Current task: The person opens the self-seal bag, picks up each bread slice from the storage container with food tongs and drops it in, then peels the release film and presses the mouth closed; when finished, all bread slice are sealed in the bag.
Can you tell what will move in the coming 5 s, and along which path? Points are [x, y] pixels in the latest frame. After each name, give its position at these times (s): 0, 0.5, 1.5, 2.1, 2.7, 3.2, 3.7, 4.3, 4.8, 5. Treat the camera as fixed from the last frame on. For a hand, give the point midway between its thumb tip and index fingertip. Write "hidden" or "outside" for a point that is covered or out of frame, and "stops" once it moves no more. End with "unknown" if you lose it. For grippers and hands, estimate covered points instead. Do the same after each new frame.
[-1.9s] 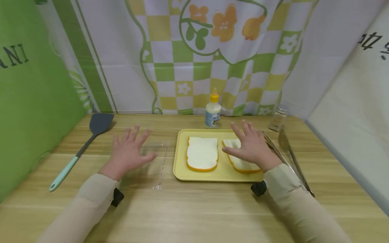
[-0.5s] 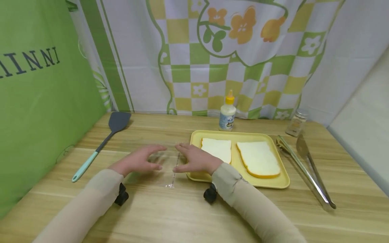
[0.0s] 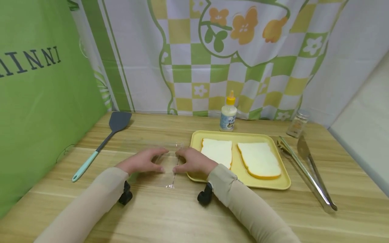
left hand: [170, 159] [169, 163] [160, 167] [161, 162] [155, 149] [157, 156] [158, 154] [159, 165] [151, 169] [153, 165]

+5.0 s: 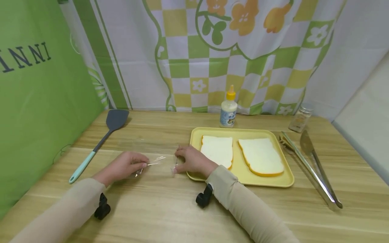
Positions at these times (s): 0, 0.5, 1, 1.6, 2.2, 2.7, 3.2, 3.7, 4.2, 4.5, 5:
metal food tongs: [314, 169] [314, 169] [314, 169] [314, 169] [314, 169] [311, 168] [310, 167] [284, 153] [259, 150] [255, 147] [253, 149]
left hand: [151, 164] [150, 155] stops
right hand: [177, 162] [177, 162] [178, 161] [228, 145] [301, 151] [309, 159] [311, 160] [286, 152] [260, 147] [257, 145] [254, 146]

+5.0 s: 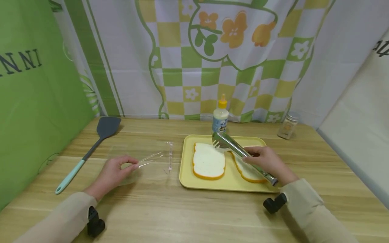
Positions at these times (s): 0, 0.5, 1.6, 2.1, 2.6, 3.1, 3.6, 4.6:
metal food tongs: [244, 156] [241, 158] [211, 171] [198, 178] [213, 166] [225, 164] [235, 160] [227, 158]
white bread slice: [209, 161] [204, 164] [192, 167] [186, 171] [200, 162] [210, 162] [221, 158] [210, 149]
yellow plastic tray: [229, 163] [229, 163] [225, 164] [221, 167] [220, 167] [221, 168] [233, 164] [238, 162]
white bread slice: [250, 165] [250, 165] [249, 163] [244, 164] [243, 163] [245, 162] [255, 160] [261, 161]
right hand: [245, 153] [242, 156] [214, 168] [202, 177] [216, 167] [228, 164] [239, 161] [231, 157]

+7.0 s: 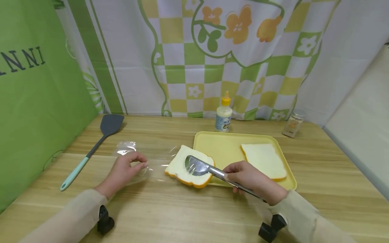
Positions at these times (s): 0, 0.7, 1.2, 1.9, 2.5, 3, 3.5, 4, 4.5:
metal food tongs: [222, 175] [226, 173] [222, 174] [215, 174] [211, 175] [209, 176] [209, 176] [212, 173] [208, 170]
white bread slice: [190, 167] [190, 168] [186, 170] [180, 170] [177, 172] [175, 174] [175, 174] [178, 170] [175, 166]
left hand: [151, 163] [151, 160] [152, 161] [156, 165] [157, 167] [163, 166] [162, 164] [163, 160] [167, 162]
right hand: [225, 175] [230, 172] [226, 173] [218, 172] [215, 173] [213, 175] [213, 174] [215, 172] [212, 170]

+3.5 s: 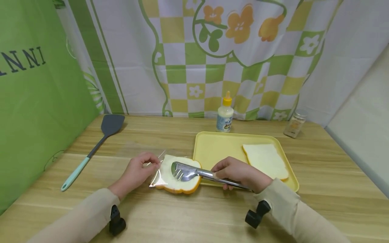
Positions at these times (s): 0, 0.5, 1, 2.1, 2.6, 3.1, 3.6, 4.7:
white bread slice: [176, 174] [179, 170] [176, 167] [171, 173] [170, 172] [168, 171] [167, 168] [167, 168]

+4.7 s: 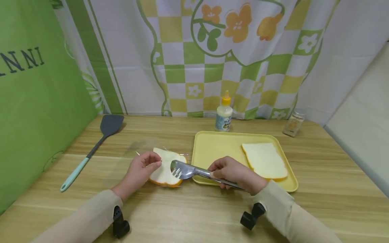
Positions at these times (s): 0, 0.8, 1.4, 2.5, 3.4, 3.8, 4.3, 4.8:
metal food tongs: [207, 175] [204, 175] [203, 175] [208, 176] [207, 175] [206, 166] [206, 170] [210, 172]
white bread slice: [166, 167] [162, 170] [161, 169] [159, 169] [159, 172] [164, 173] [162, 177] [163, 176]

